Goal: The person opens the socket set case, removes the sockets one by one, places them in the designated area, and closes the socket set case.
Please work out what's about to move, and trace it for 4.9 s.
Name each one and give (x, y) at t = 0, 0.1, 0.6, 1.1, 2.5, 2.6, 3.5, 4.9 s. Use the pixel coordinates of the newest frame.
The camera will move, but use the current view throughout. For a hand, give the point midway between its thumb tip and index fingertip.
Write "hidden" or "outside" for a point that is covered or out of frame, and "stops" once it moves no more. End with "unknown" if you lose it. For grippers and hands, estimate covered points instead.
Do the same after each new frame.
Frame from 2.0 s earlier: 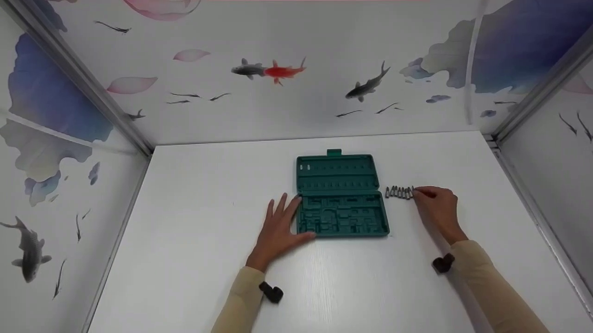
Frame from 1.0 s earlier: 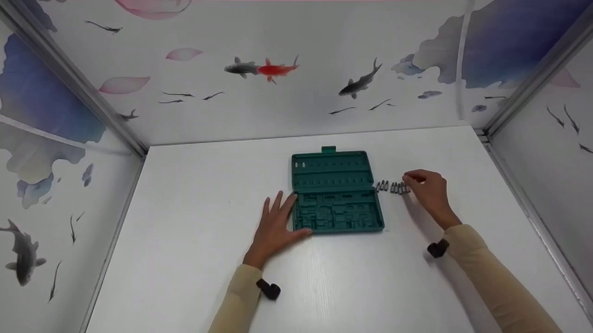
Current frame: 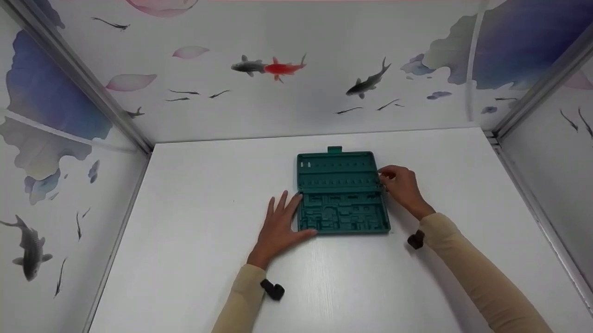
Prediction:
right hand: (382, 175) (383, 176) (385, 177) (379, 170) (314, 164) stops

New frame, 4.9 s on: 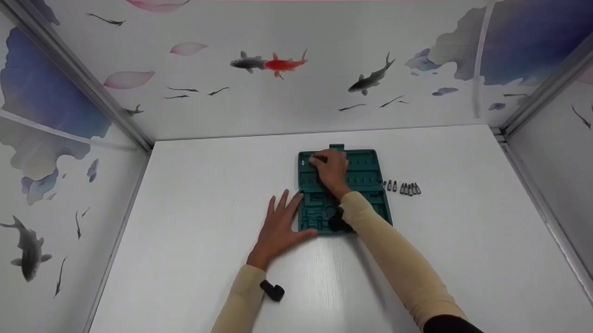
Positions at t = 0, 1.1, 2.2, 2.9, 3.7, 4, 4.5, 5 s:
small silver bit socket: (310, 160) (400, 165) (425, 186) (421, 188) hidden hidden (426, 188) (426, 188)
right hand: (316, 159) (403, 166) (428, 189) (425, 189) (419, 179) (390, 175) (353, 172) (329, 168)

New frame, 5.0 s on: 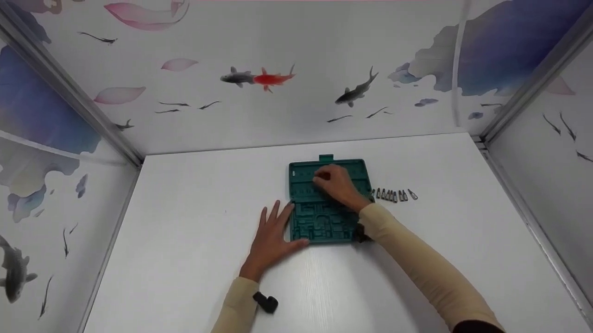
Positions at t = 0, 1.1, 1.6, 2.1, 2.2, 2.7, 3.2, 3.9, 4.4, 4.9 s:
small silver bit socket: (294, 173) (294, 173) (292, 173) (291, 171) (291, 171) (301, 160) (337, 164) (379, 168) (400, 172) (415, 180)
right hand: (319, 177) (297, 174) (295, 176) (295, 172) (295, 171) (305, 162) (341, 166) (382, 171) (402, 174) (416, 181)

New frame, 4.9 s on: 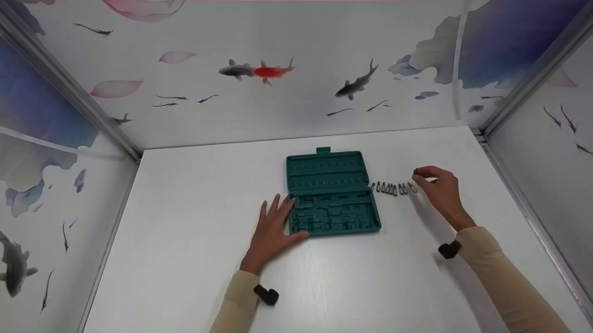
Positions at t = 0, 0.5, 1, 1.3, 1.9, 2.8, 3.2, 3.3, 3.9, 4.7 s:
small silver bit socket: (415, 173) (423, 179) (417, 185) (414, 186) (413, 187) hidden hidden hidden hidden hidden
right hand: (416, 175) (424, 181) (420, 186) (418, 187) (416, 186) (385, 170) (371, 162) (368, 159) (364, 157) (367, 149)

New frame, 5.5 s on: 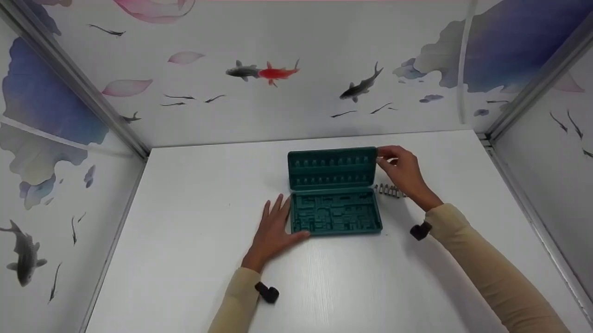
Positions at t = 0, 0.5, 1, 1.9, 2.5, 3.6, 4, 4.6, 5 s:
green socket set case: (334, 191) (334, 196) (335, 204) (336, 208) stops
right hand: (380, 156) (386, 169) (387, 183) (385, 203) (384, 210) (383, 218) (381, 223) (382, 224) (358, 227)

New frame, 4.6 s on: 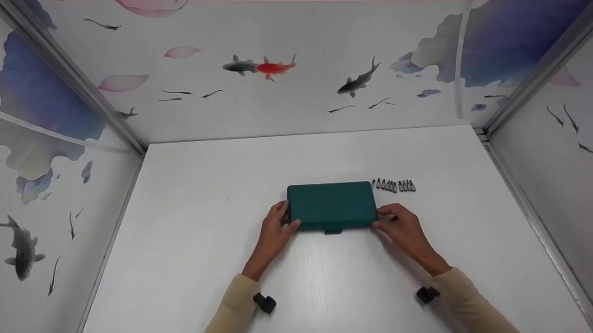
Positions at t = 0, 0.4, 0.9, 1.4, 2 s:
right hand: (379, 218) (355, 221) (340, 222) stops

